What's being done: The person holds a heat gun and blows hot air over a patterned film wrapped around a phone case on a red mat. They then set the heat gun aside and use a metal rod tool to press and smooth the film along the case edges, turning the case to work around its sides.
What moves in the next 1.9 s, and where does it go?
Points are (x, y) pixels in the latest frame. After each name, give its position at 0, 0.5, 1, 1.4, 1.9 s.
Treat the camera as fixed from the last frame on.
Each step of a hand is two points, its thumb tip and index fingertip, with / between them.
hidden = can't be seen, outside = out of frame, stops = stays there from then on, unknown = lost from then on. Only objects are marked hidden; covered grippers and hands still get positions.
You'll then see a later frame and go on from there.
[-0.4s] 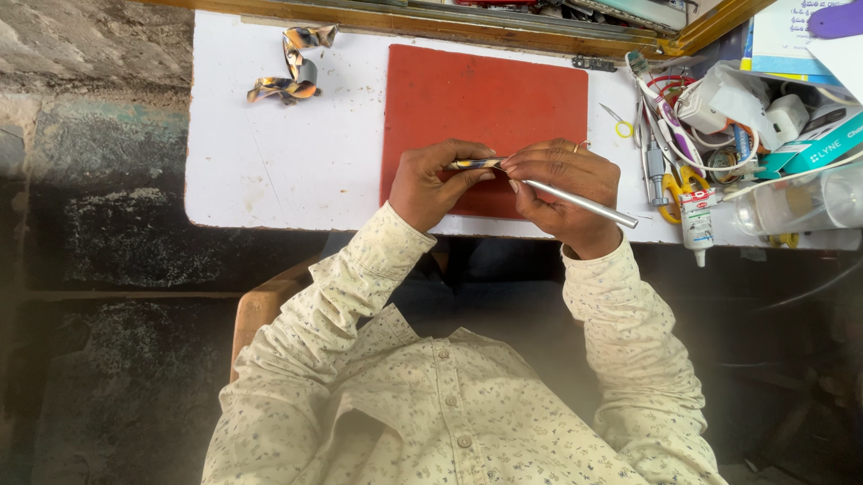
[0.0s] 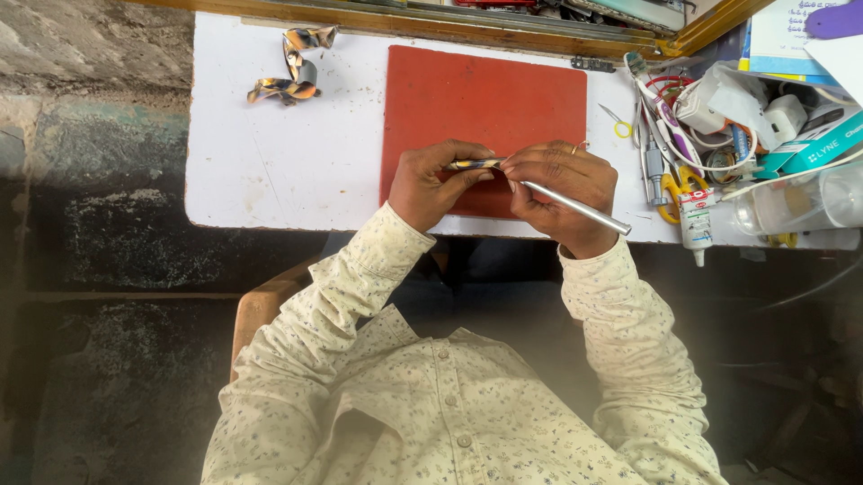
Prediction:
silver metal rod tool: (574, 206) (576, 205) (582, 196) (584, 193) (591, 154)
right hand: (511, 168)/(513, 170) (515, 169)/(516, 169) (518, 168)/(518, 166) (515, 169)/(515, 165) (527, 163)/(521, 153)

